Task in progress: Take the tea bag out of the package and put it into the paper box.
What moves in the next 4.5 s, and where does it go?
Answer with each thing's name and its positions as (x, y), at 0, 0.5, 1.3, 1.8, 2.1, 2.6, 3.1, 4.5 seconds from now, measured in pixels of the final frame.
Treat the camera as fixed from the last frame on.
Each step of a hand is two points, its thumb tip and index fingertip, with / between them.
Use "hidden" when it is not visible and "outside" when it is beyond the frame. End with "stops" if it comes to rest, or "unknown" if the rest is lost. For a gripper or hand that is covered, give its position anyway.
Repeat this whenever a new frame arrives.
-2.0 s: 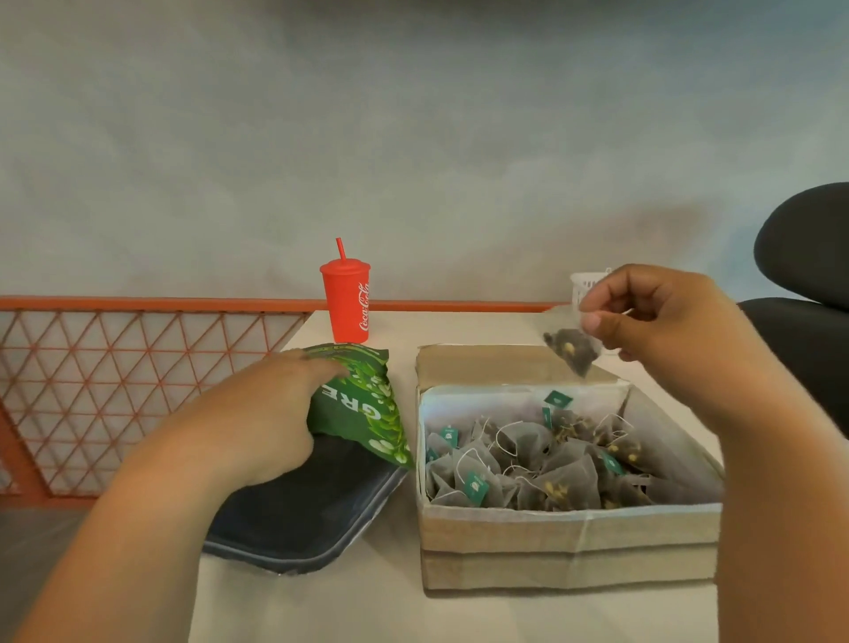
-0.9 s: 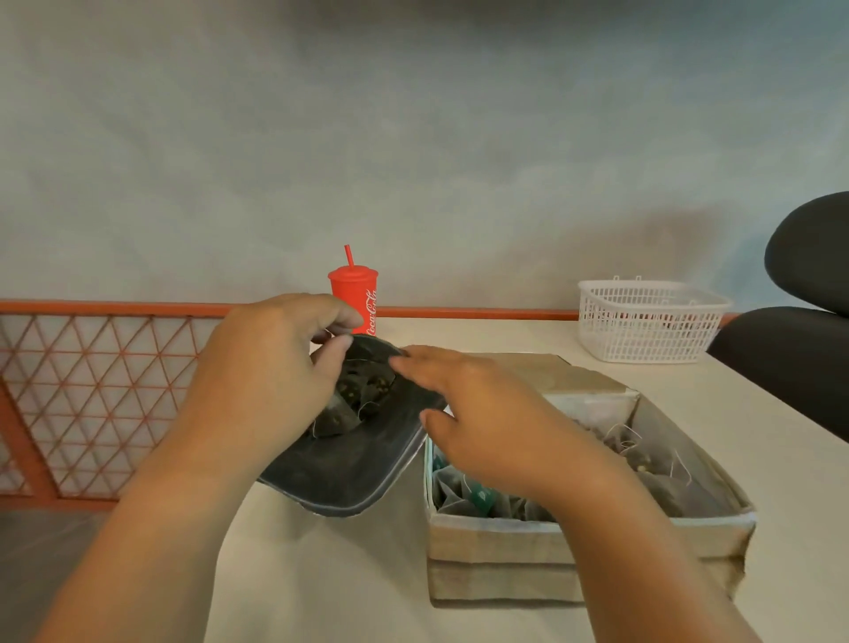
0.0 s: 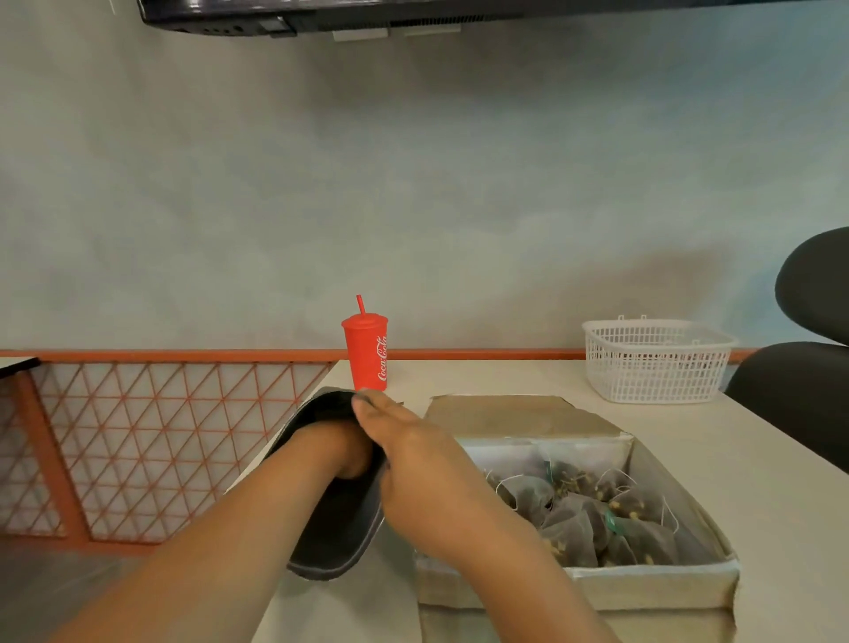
green tea pouch: (342, 493) (348, 497) (364, 496) (320, 508) (304, 533) (304, 533) (344, 512) (315, 503)
pyramid tea bag: hidden hidden hidden (348, 461) (363, 456) (391, 456) (492, 404) hidden
right hand: (383, 462)/(342, 382) (383, 461)/(342, 382) (409, 447)/(364, 376) (389, 465)/(348, 410) (377, 458)/(348, 465) (409, 441)/(401, 435) (508, 381)/(502, 377) (383, 444)/(337, 387)

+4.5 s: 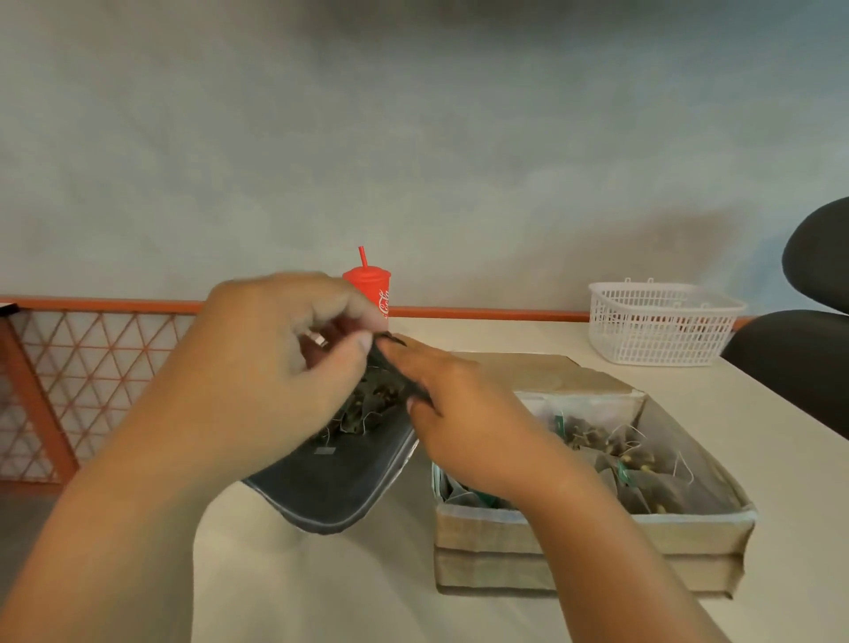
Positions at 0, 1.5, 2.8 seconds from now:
green tea pouch: (345, 444) (376, 453) (347, 462)
left hand: (377, 329)/(398, 333) (379, 408)/(387, 409) (374, 492)/(387, 432)
right hand: (406, 390)/(356, 330) (406, 401)/(365, 339) (489, 349)/(488, 351)

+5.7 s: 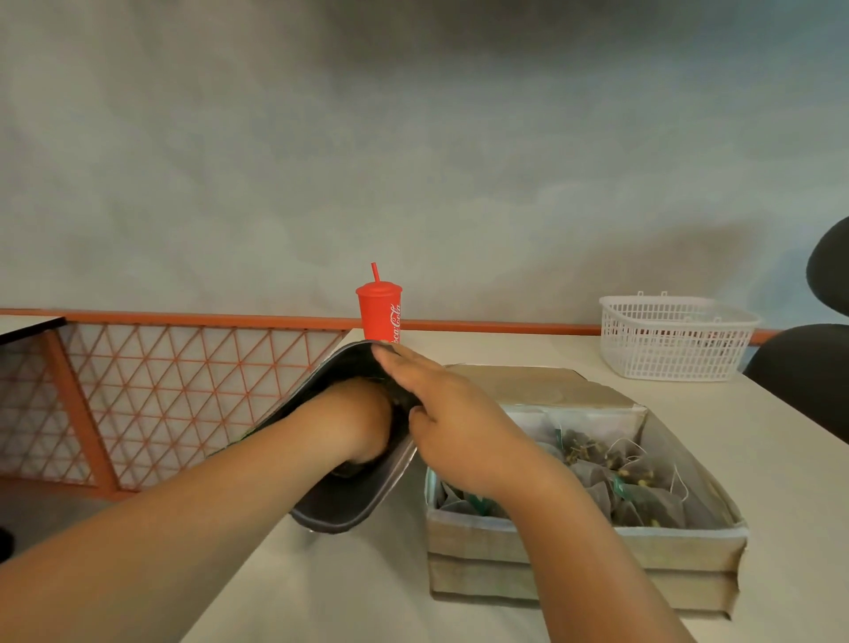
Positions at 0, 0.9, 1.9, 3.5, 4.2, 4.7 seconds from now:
green tea pouch: (365, 471) (319, 477) (372, 462) (375, 438) stops
pyramid tea bag: hidden (338, 419) (538, 377) hidden hidden hidden
left hand: (379, 399)/(379, 392) (340, 377)/(350, 399) (347, 461)/(377, 486) (368, 437)/(376, 417) (362, 407)/(365, 402) (354, 416)/(345, 431)
right hand: (414, 405)/(367, 337) (393, 443)/(348, 412) (539, 360)/(535, 361) (404, 401)/(366, 339) (411, 399)/(373, 341) (407, 423)/(372, 371)

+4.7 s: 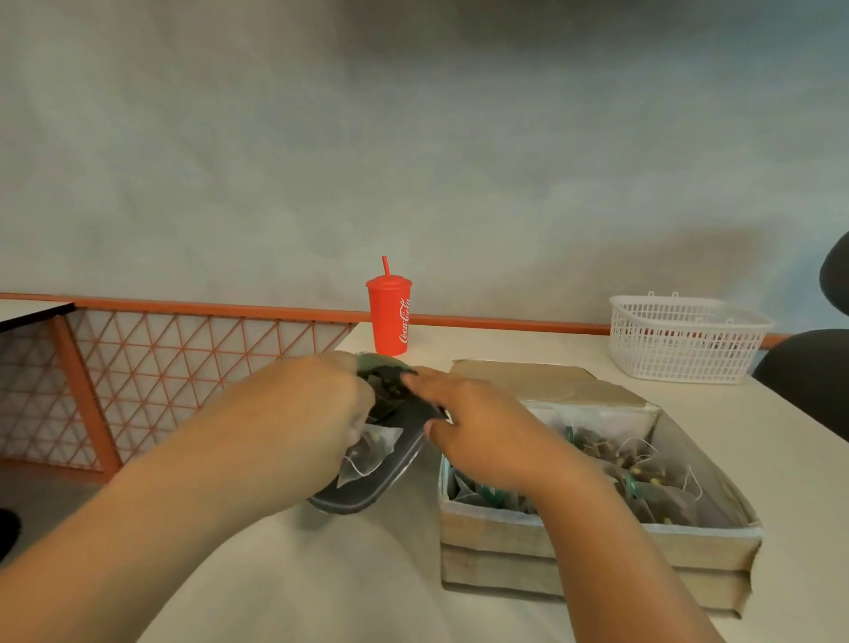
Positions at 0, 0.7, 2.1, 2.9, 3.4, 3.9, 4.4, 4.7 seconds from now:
green tea pouch: (391, 431) (381, 479) (387, 427) (358, 473) (372, 475) (396, 462) (354, 485) (339, 486)
pyramid tea bag: (367, 452) (428, 403) hidden hidden hidden hidden hidden hidden
left hand: (372, 405)/(364, 420) (415, 399)/(419, 406) (351, 337)/(380, 333) (375, 422)/(388, 387) unknown
right hand: (423, 414)/(389, 362) (416, 391)/(406, 387) (440, 383)/(417, 379) (419, 416)/(357, 342) (422, 423)/(363, 343) (438, 414)/(377, 341) (400, 448)/(358, 417) (401, 451)/(385, 450)

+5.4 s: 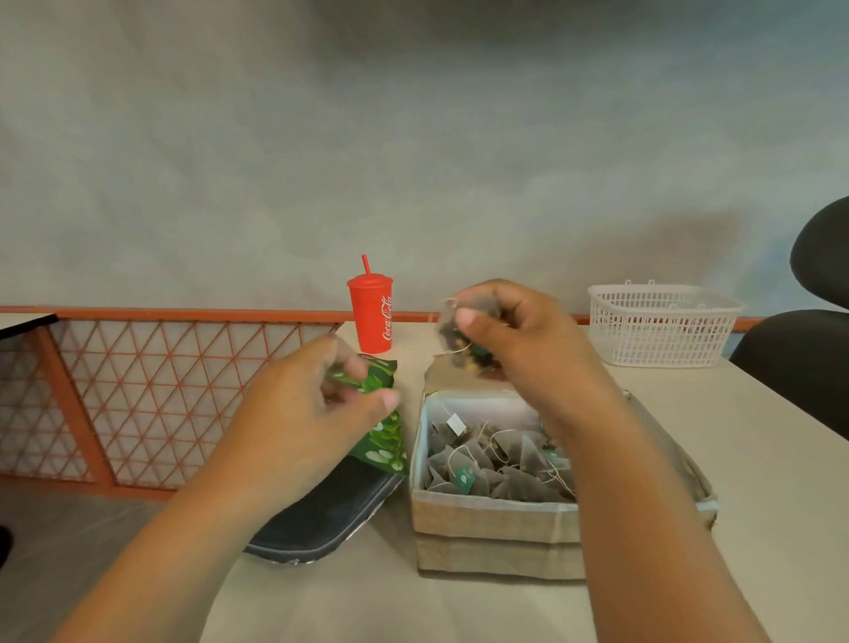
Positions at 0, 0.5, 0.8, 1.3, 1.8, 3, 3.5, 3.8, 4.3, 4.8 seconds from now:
green tea pouch: (348, 464) (332, 448) (336, 441) (356, 433) (360, 417) (337, 463) (336, 476) (333, 482) (375, 449) (359, 447)
pyramid tea bag: (470, 331) (529, 389) (553, 410) hidden hidden hidden hidden hidden hidden hidden
pyramid tea bag: hidden hidden hidden hidden hidden hidden hidden hidden (355, 469) (348, 412)
left hand: (397, 390)/(371, 382) (307, 484)/(300, 451) (309, 467)/(310, 402) (317, 441)/(321, 377) (316, 377)/(340, 325) (347, 422)/(349, 384) unknown
right hand: (452, 310)/(444, 310) (512, 376)/(511, 362) (527, 374)/(527, 350) (614, 333)/(606, 332) (520, 308)/(499, 297) (385, 416)/(325, 340) (376, 419)/(319, 342) (376, 416)/(329, 338) (414, 396)/(364, 322) (414, 392)/(370, 319)

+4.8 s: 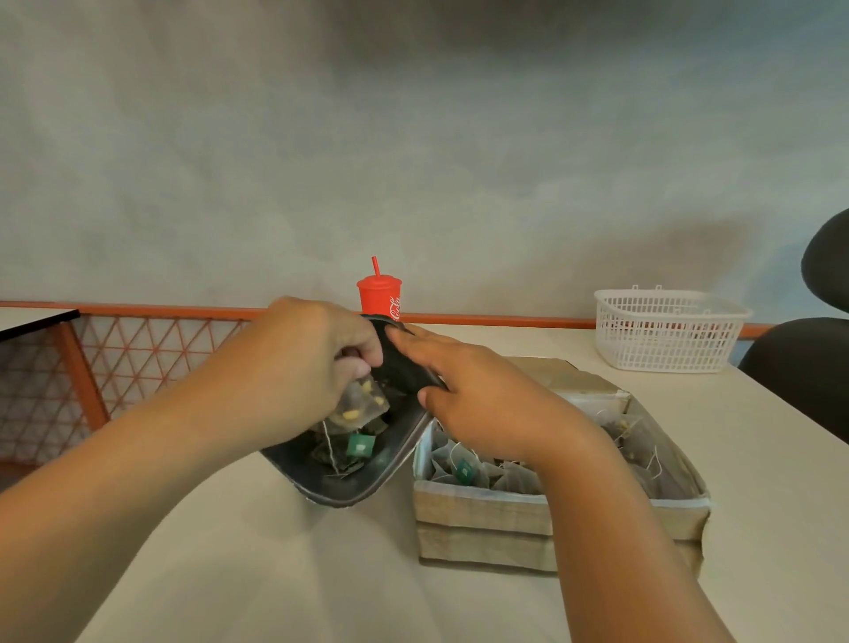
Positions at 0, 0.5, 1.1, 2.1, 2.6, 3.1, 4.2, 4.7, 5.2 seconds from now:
green tea pouch: (365, 431) (313, 450) (339, 454) (339, 454) (349, 447) (357, 446) (365, 406) (353, 438) (343, 442)
pyramid tea bag: (356, 402) (336, 357) (385, 348) (522, 319) (510, 398) (561, 380) (624, 476) stops
left hand: (371, 353)/(389, 363) (353, 309)/(367, 315) (395, 303)/(410, 301) (451, 323)/(474, 295) (303, 451)/(331, 414) (309, 426)/(341, 402) (367, 319)/(382, 313) (377, 397)/(387, 392) (373, 410)/(374, 391)
right hand: (418, 386)/(378, 316) (386, 428)/(350, 367) (416, 336)/(393, 341) (498, 314)/(489, 305) (493, 400)/(489, 398) (543, 381)/(534, 384) (431, 377)/(387, 332) (397, 389)/(353, 326) (398, 391)/(353, 331)

